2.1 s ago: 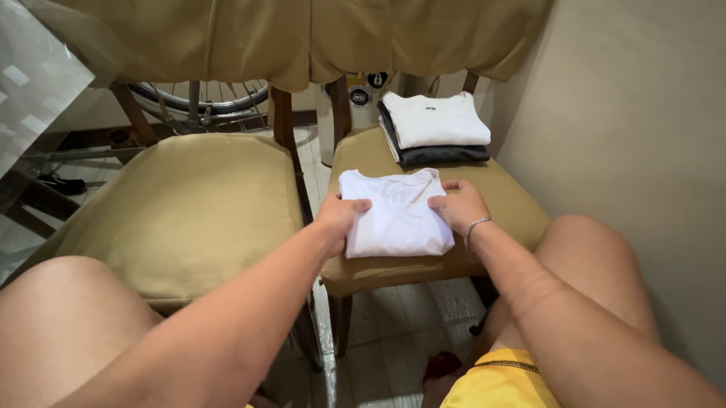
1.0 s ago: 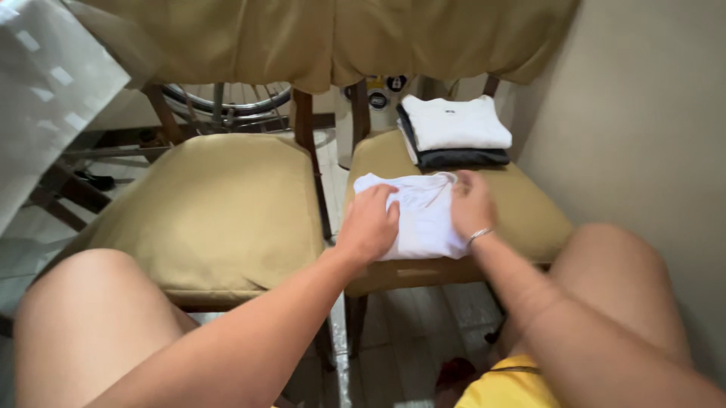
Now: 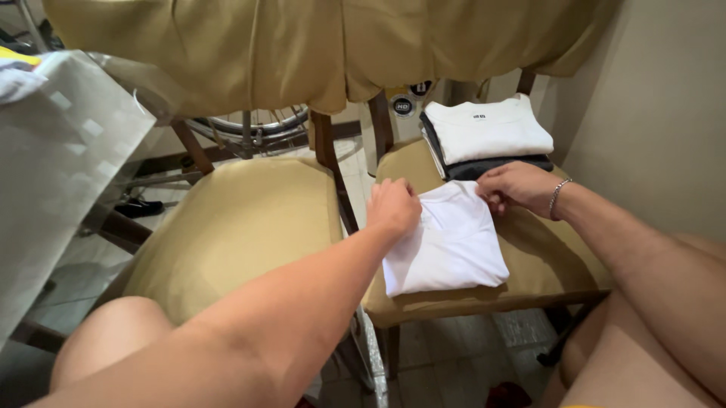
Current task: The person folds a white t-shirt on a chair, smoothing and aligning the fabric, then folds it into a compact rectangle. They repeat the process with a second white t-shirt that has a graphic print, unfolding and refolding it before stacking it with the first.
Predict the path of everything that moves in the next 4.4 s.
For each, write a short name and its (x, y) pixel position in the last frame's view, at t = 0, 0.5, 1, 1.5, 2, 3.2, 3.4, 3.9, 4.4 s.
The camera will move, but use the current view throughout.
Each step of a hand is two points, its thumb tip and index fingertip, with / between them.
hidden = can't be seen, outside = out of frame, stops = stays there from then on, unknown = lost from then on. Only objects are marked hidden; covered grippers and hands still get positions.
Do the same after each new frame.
plain white t-shirt: (444, 238) (441, 236) (424, 236) (435, 241) (432, 244) (428, 239) (430, 233) (461, 185) (425, 187)
left hand: (414, 196)/(411, 192) (455, 244)/(442, 212) (446, 252)/(421, 217) (428, 249)/(416, 215) (434, 260)/(429, 228) (444, 284)/(450, 231) (446, 276)/(448, 227) (450, 160)/(452, 167) (372, 164)/(404, 164)
right hand: (478, 190)/(474, 198) (461, 190)/(472, 193) (439, 230)/(432, 205) (476, 220)/(494, 195) (474, 211)/(489, 184) (461, 210)/(461, 180) (470, 202)/(477, 177) (510, 157)/(492, 189) (483, 147)/(437, 175)

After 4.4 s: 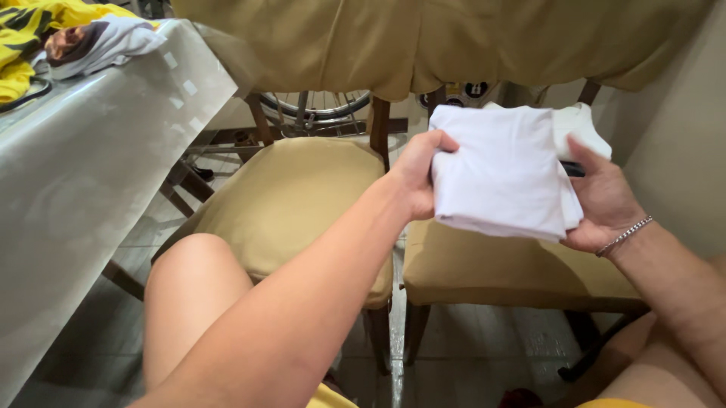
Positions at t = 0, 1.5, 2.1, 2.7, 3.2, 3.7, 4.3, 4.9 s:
plain white t-shirt: (499, 172) (463, 220) (467, 221) (444, 223) (443, 234) (434, 231) (444, 232) (439, 229)
left hand: (458, 143)/(482, 150) (460, 188)/(475, 198) (454, 187)/(470, 197) (363, 193)/(395, 186) (367, 216)/(374, 206) (350, 196)/(353, 204) (347, 190)/(351, 185) (362, 184)/(360, 176)
right hand: (563, 142)/(509, 165) (462, 196)/(452, 187) (464, 195)/(461, 190) (511, 214)/(505, 216) (526, 232)/(545, 207) (462, 240)/(484, 212) (508, 187)/(513, 188) (494, 196)/(499, 173)

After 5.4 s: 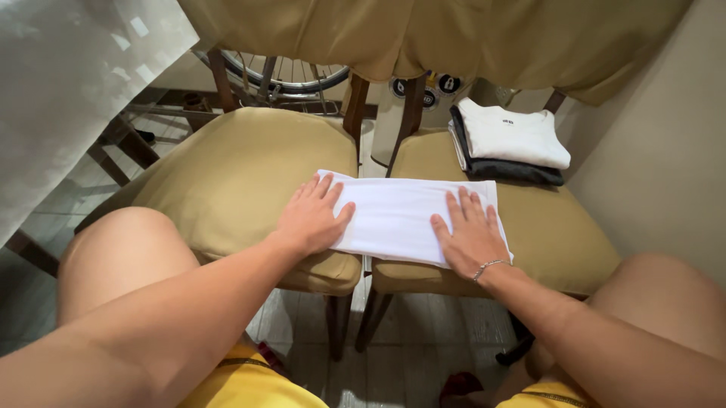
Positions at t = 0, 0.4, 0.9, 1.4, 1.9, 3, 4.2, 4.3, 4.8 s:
plain white t-shirt: (400, 219) (401, 225) (400, 223) (408, 218) (433, 219) (461, 227) stops
left hand: (351, 207)/(337, 183) (360, 203)/(349, 179) (349, 187)/(336, 170) (331, 198)/(318, 196) (409, 166)/(397, 172) (422, 185)/(414, 200) (457, 220)/(451, 196) (454, 221)/(446, 196) (440, 218)/(426, 220)
right hand: (435, 220)/(452, 193) (429, 215)/(446, 186) (444, 210)/(464, 189) (415, 227)/(427, 197) (435, 175)/(428, 176) (495, 200)/(498, 212) (467, 216)/(480, 194) (473, 214)/(489, 195) (483, 215)/(506, 189)

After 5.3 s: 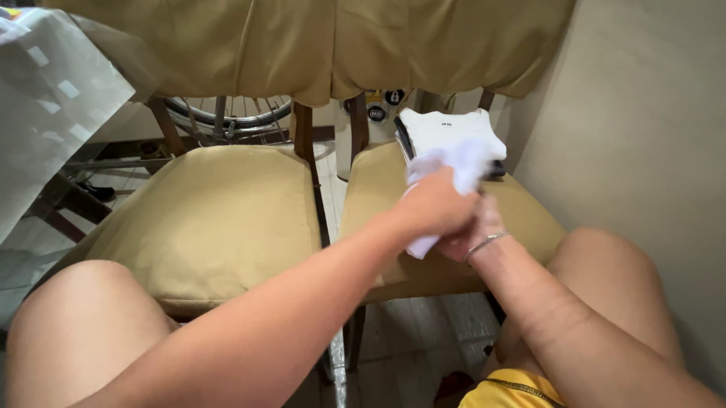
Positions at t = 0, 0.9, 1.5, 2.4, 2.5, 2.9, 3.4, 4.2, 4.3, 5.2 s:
plain white t-shirt: (451, 176) (424, 205) (425, 231) (425, 234) (424, 232) (428, 230) (431, 232) (422, 237) stops
left hand: (477, 201)/(456, 187) (381, 179)/(378, 179) (374, 206)/(372, 210) (383, 193)/(382, 200) (380, 185)/(381, 189) (388, 180)/(375, 172) (421, 193)/(419, 191) (387, 212)/(386, 220) (394, 209)/(395, 216) (393, 216)/(390, 219)
right hand: (466, 179)/(430, 179) (474, 165)/(440, 163) (457, 181)/(455, 190) (460, 182)/(461, 187) (463, 179)/(467, 183) (464, 189)/(466, 193) (469, 186)/(469, 189) (449, 203)/(459, 229) (442, 207)/(454, 224) (455, 208)/(443, 216)

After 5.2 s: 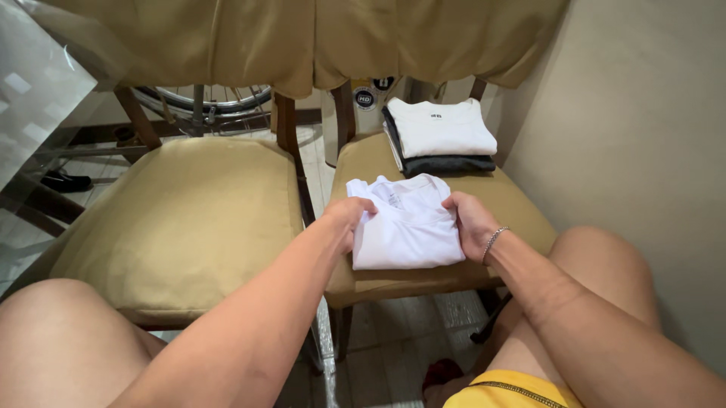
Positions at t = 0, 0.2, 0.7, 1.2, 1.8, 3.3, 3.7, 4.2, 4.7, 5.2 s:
plain white t-shirt: (405, 224) (409, 221) (398, 220) (383, 198) (394, 189) (423, 27) (275, 52) stops
left hand: (378, 208)/(375, 210) (384, 208)/(383, 212) (371, 215)/(349, 210) (365, 230)/(337, 215) (379, 199)/(378, 189) (380, 122)/(373, 123) (316, 111)/(326, 116) outside/(15, 24) outside outside
right hand: (441, 199)/(430, 207) (435, 207)/(426, 208) (430, 217)/(450, 197) (387, 187)/(390, 178) (417, 214)/(426, 228) (413, 138)/(419, 112) (358, 127)/(364, 97) (186, 17)/(144, 48) outside outside

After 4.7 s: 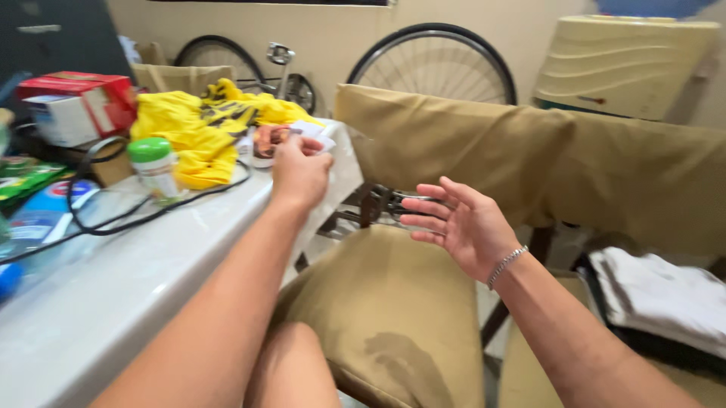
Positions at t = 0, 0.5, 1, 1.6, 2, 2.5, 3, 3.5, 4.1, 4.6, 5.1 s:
white t-shirt with graphic print: (284, 142) (339, 137) (395, 128) (465, 190) (501, 245) (452, 231) (457, 241) (510, 250) (647, 293) (628, 337) (639, 312)
yellow shirt with black print: (210, 122) (210, 122) (241, 124) (301, 136) stops
left hand: (327, 158)/(320, 150) (331, 125)/(331, 114) (306, 138)/(276, 117) (385, 174)/(381, 154) (297, 99)/(270, 96) (359, 157)/(334, 146) (470, 226)/(471, 206) (496, 173)/(495, 172) (669, 259)/(647, 244) (675, 193)/(652, 204) (641, 245)/(614, 224)
right hand: (447, 178)/(420, 189) (367, 162)/(376, 144) (446, 115)/(432, 105) (553, 133)/(531, 138) (548, 162)/(532, 167) (502, 176)/(478, 168) (515, 182)/(511, 184) (646, 202)/(635, 205) outside/(712, 226) (725, 313)/(708, 304) outside

